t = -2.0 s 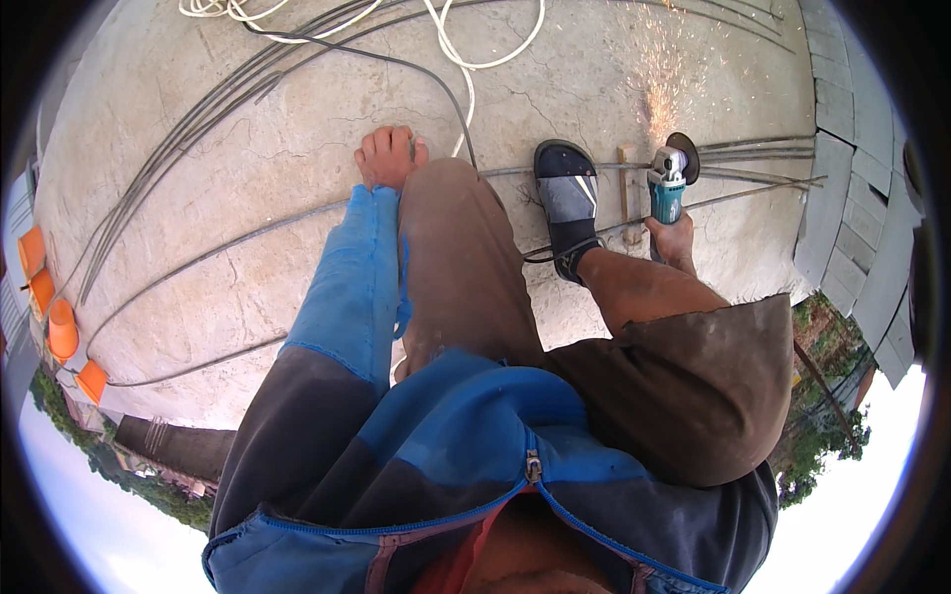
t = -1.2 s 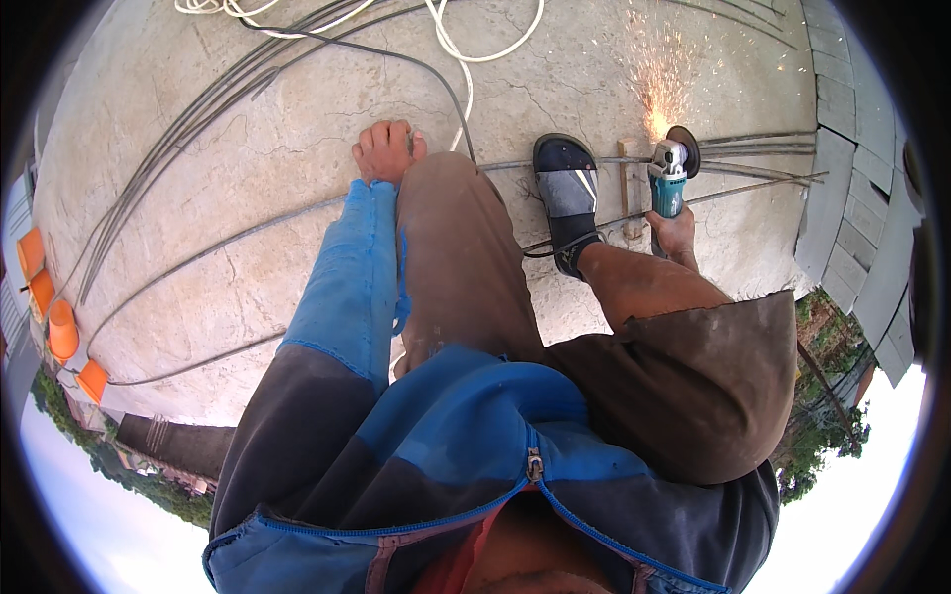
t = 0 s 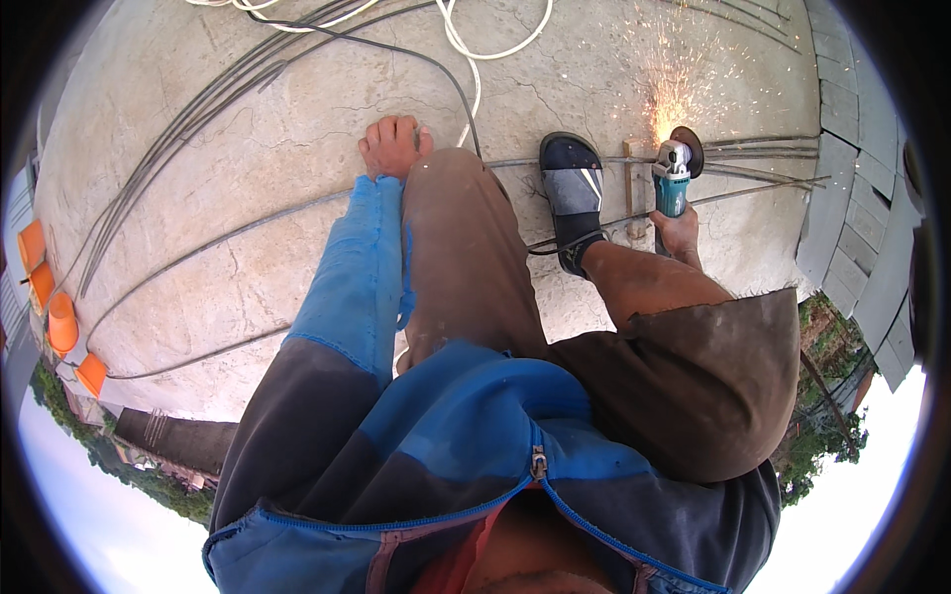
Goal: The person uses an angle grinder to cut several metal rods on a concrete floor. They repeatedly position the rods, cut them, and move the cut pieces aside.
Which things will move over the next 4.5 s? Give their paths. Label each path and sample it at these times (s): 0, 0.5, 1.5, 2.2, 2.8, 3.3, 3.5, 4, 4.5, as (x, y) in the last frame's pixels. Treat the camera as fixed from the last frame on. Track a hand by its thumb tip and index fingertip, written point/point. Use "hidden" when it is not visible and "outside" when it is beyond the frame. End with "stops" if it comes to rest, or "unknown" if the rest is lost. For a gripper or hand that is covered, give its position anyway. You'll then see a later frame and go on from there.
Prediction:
teal angle grinder: (673, 177) (675, 178) (677, 178) (669, 182) (664, 175) (665, 172) (665, 173) (708, 201) (671, 225)
left hand: (427, 131)/(416, 123) (428, 131)/(417, 124) (429, 131)/(418, 125) (425, 133)/(413, 126) (414, 130)/(404, 125) (413, 130)/(402, 123) (415, 131)/(404, 123) (410, 130)/(399, 122) (447, 165)/(430, 150)
right hand: (655, 213)/(666, 207) (658, 215)/(668, 209) (659, 215)/(668, 209) (653, 217)/(668, 208) (646, 214)/(663, 202) (647, 212)/(662, 202) (649, 213)/(665, 203) (677, 230)/(692, 224) (646, 255)/(663, 246)

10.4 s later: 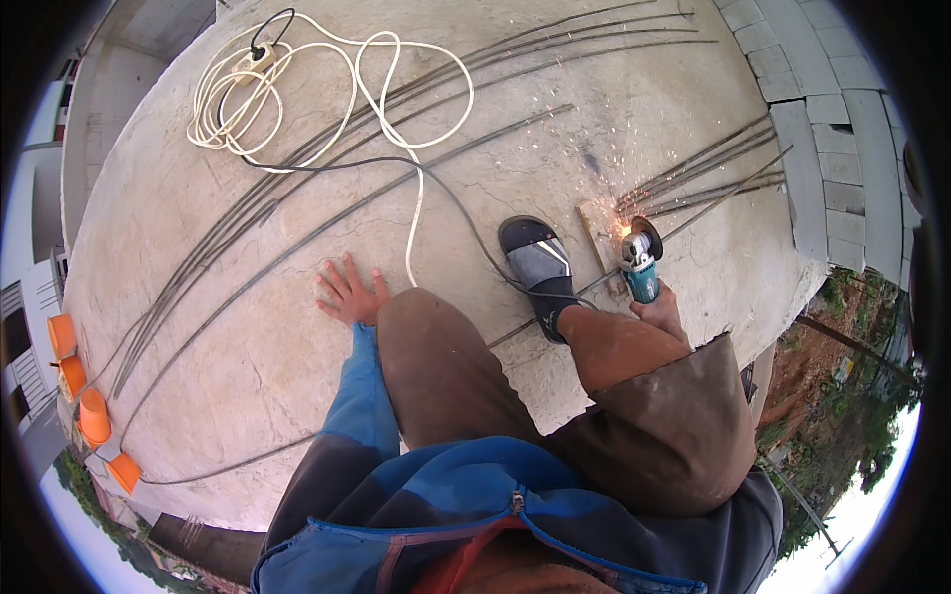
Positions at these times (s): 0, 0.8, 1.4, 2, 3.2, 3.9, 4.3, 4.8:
right hand: (633, 304)/(646, 286) (636, 301)/(649, 286) (634, 285)/(643, 271) (634, 304)/(649, 287) stops

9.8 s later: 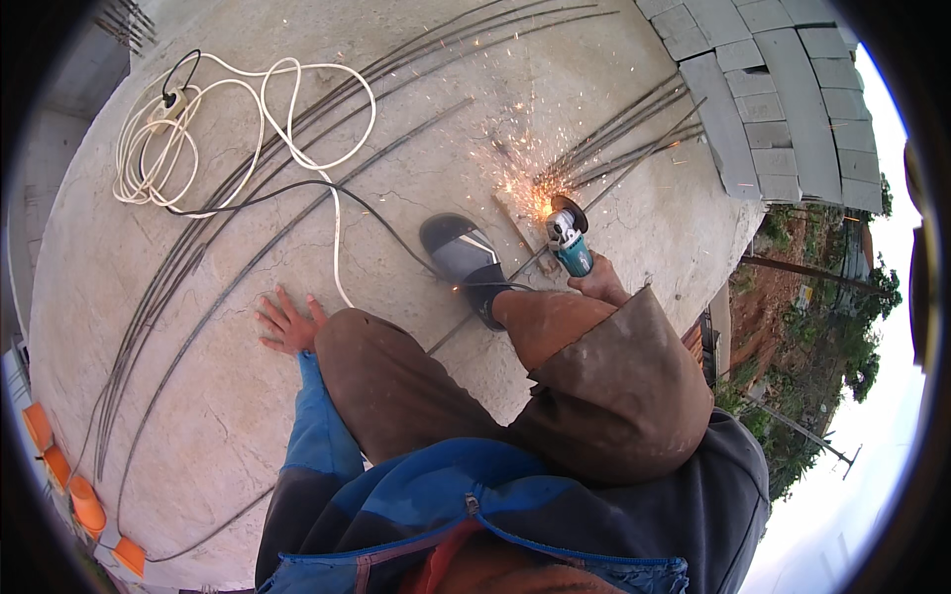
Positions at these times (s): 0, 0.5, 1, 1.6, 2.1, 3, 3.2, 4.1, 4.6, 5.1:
teal angle grinder: (569, 241) (572, 241) (568, 240) (570, 240) (572, 240) (613, 190) (597, 170) (623, 231) (681, 241) (800, 119)
black grinder power cord: (374, 214) (374, 214) (374, 214) (374, 214) (374, 214) (374, 214) (374, 214) (374, 214) (374, 214) (454, 272)

